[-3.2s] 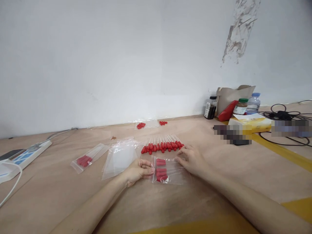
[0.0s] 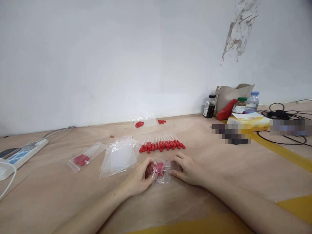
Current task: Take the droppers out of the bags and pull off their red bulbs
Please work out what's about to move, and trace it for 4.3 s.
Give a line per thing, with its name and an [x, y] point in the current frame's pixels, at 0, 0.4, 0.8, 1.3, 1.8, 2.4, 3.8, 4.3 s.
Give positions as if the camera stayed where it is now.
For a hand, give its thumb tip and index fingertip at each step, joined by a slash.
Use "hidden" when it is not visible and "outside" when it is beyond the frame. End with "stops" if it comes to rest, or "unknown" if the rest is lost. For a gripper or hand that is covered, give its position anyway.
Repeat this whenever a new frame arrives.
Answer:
small bunch of red-bulb droppers: hidden [153, 169] [149, 165] [117, 144] [136, 146] stops
small bunch of red-bulb droppers: hidden hidden [160, 168] [160, 168] [160, 168] [160, 168] [153, 168] [113, 149]
left hand: [157, 174]/[157, 170] [157, 175]/[159, 171] [150, 170]/[148, 166] [119, 143]/[115, 142] [138, 149]/[139, 148] [134, 154]/[136, 148] [150, 170]/[155, 168] [115, 150]/[118, 147]
right hand: [172, 172]/[174, 167] [172, 172]/[175, 167] [172, 172]/[175, 167] [173, 172]/[174, 166] [172, 172]/[174, 167] [173, 172]/[173, 165] [171, 172]/[168, 164] [171, 172]/[169, 166]

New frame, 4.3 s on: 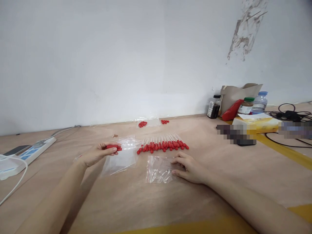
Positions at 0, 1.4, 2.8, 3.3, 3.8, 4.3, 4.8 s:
small bunch of red-bulb droppers: [117, 148] [141, 146] [142, 149] [141, 145] stops
left hand: [119, 148]/[122, 146] [147, 153]/[146, 143] [149, 159]/[151, 146] [143, 143]/[144, 140] [148, 145]/[149, 142] [154, 186]/[163, 168] [155, 181]/[148, 152]
right hand: [175, 172]/[172, 166] [175, 173]/[172, 166] [175, 173]/[172, 165] [175, 172]/[172, 166] [175, 173]/[172, 166] [175, 177]/[170, 166] [174, 180]/[168, 168]

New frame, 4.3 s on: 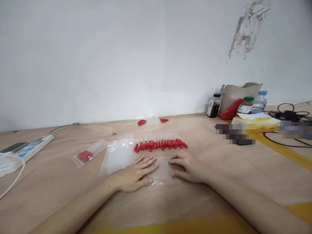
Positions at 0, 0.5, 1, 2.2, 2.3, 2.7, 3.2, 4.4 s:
clear zip bag: [164, 171] [162, 173] [120, 156] [117, 157] [117, 157] [117, 157] [117, 157] hidden
clear zip bag: [90, 153] [90, 153] [90, 153] [91, 138] [111, 145] [149, 163] [152, 173] [151, 177]
left hand: [152, 184]/[161, 166] [153, 180]/[147, 151] [122, 144]/[121, 144] [98, 138]/[100, 138] [119, 144]/[121, 144] [153, 159]/[150, 156] [145, 178]/[143, 159] [161, 157]/[165, 160]
right hand: [173, 176]/[169, 164] [172, 178]/[166, 167] [173, 174]/[168, 165] [172, 167]/[170, 163] [170, 166]/[169, 164] [162, 158]/[161, 160] [168, 166]/[167, 162] [165, 163]/[167, 151]

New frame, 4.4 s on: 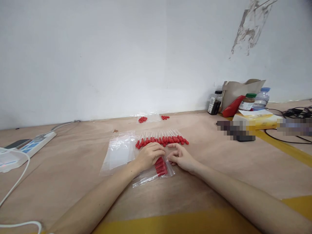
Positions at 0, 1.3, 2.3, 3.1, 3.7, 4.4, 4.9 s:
left hand: [162, 153]/[166, 156] [164, 156]/[167, 158] [164, 157]/[169, 159] [165, 159]/[168, 163] [166, 159]/[169, 158] [167, 163]/[165, 163] [166, 160]/[164, 163]
right hand: [167, 158]/[168, 148] [172, 161]/[170, 163] [171, 162]/[173, 167] [171, 160]/[172, 166] [171, 160]/[171, 165] [171, 164]/[172, 168] [169, 161]/[167, 163]

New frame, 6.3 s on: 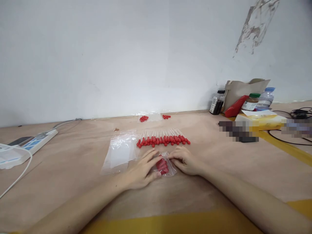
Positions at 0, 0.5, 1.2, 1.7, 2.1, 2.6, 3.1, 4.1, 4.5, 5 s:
small bunch of red-bulb droppers: hidden hidden [166, 161] [169, 162] [173, 155] [187, 122] [162, 134] [161, 137] hidden hidden
left hand: [160, 175]/[165, 157] [157, 174]/[162, 156] [157, 176]/[161, 157] [157, 175]/[161, 157] [157, 174]/[161, 157] [157, 174]/[161, 159] [156, 174]/[161, 161] [157, 175]/[161, 160] [155, 175]/[161, 159] [158, 182]/[157, 153]
right hand: [174, 159]/[166, 160] [166, 168]/[162, 158] [165, 164]/[165, 162] [171, 164]/[168, 161] [176, 153]/[175, 150] [194, 119]/[190, 114] [164, 132]/[156, 132] [175, 150]/[175, 150] [169, 163]/[170, 162] [166, 172]/[165, 169]

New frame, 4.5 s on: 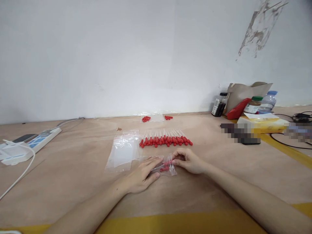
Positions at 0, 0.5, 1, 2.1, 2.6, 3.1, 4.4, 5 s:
clear zip bag: [157, 166] [157, 169] [159, 164] [155, 172] [148, 164] [126, 148] [115, 151] hidden
small bunch of red-bulb droppers: [166, 166] [168, 168] [176, 160] [181, 137] [179, 135] [179, 137] hidden hidden
stack of empty clear zip bags: [123, 151] [123, 151] [123, 151] [123, 151] [123, 151] [123, 151] [115, 152] [112, 150]
left hand: [159, 175]/[164, 159] [161, 182]/[161, 154] [160, 178]/[165, 161] [152, 165]/[151, 157] [147, 156]/[143, 159] [123, 146]/[116, 139] [137, 148]/[133, 142] [146, 146]/[143, 135]
right hand: [172, 163]/[173, 162] [168, 172]/[168, 169] [178, 156]/[178, 157] [179, 138]/[178, 136] [179, 134]/[178, 133] [186, 125]/[186, 126] [183, 147]/[182, 134] [184, 140]/[182, 132]

